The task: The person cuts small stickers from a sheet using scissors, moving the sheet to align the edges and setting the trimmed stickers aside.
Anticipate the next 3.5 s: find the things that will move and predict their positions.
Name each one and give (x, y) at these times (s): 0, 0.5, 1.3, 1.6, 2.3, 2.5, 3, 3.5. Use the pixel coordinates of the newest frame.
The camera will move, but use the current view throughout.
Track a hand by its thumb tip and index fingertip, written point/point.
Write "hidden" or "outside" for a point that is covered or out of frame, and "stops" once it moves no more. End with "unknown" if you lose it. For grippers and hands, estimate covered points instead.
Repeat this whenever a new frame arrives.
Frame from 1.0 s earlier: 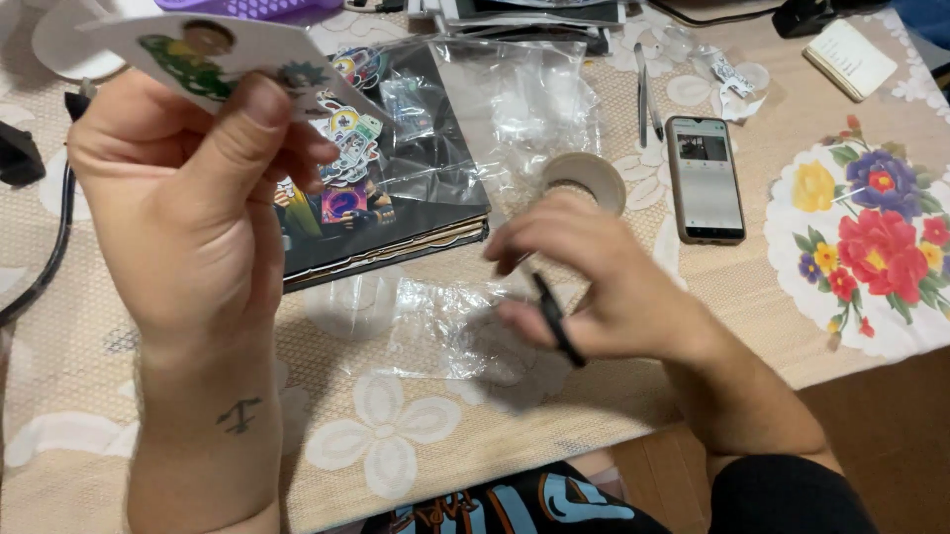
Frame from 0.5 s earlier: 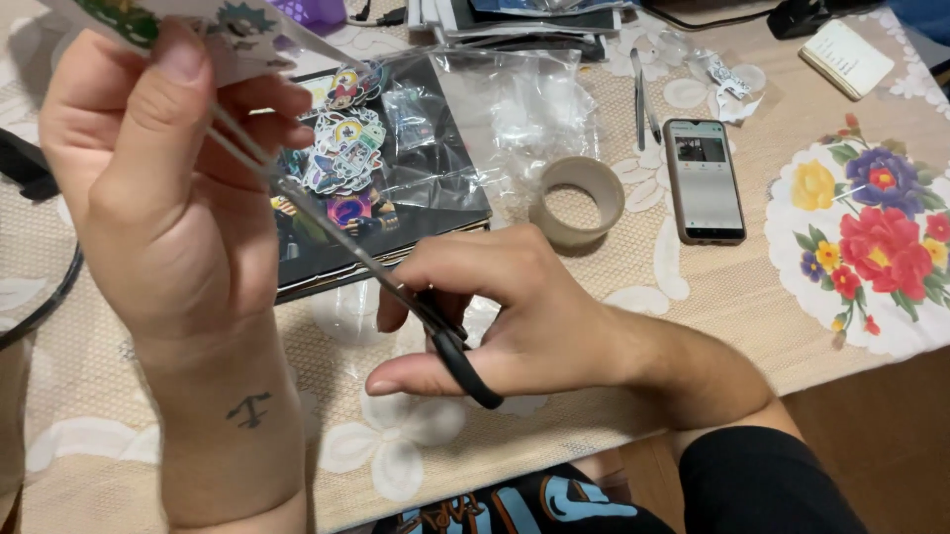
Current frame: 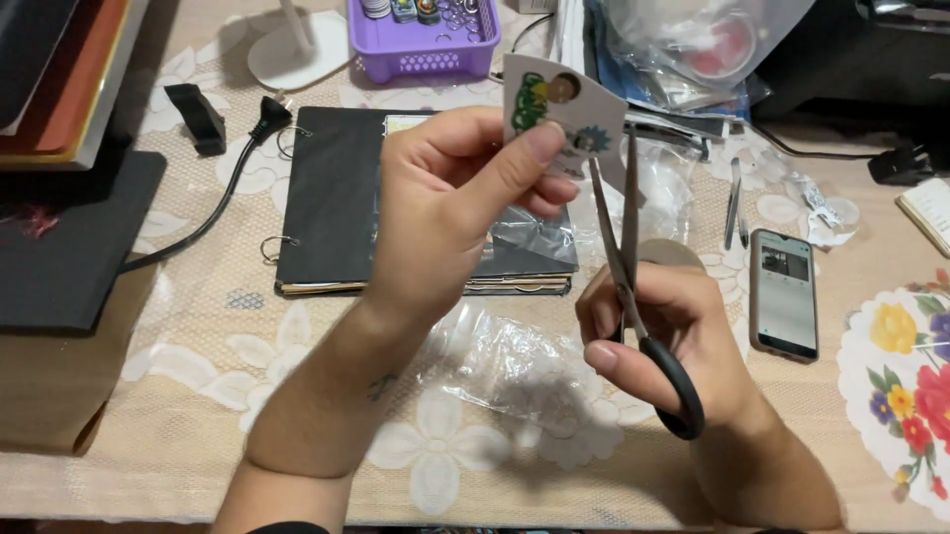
white cartoon sticker sheet: (564, 116) (620, 181) (630, 197) (625, 189) (602, 185) (597, 189) (579, 201) (569, 208)
black-handled scissors: (628, 297) (653, 274) (658, 268) (656, 271) (646, 284) (642, 288) (638, 297) (631, 306)
left hand: (558, 139)/(563, 156) (608, 206)/(598, 138) (622, 221)/(591, 124) (619, 217)/(599, 109) (600, 215)/(606, 101) (596, 219)/(606, 101) (593, 226)/(614, 118) (576, 224)/(613, 130)
right hand: (585, 348)/(613, 342) (601, 318)/(623, 312) (599, 297)/(620, 302) (603, 297)/(624, 299) (597, 314)/(615, 319) (595, 318)/(617, 327) (596, 331)/(624, 337) (593, 341)/(624, 347)

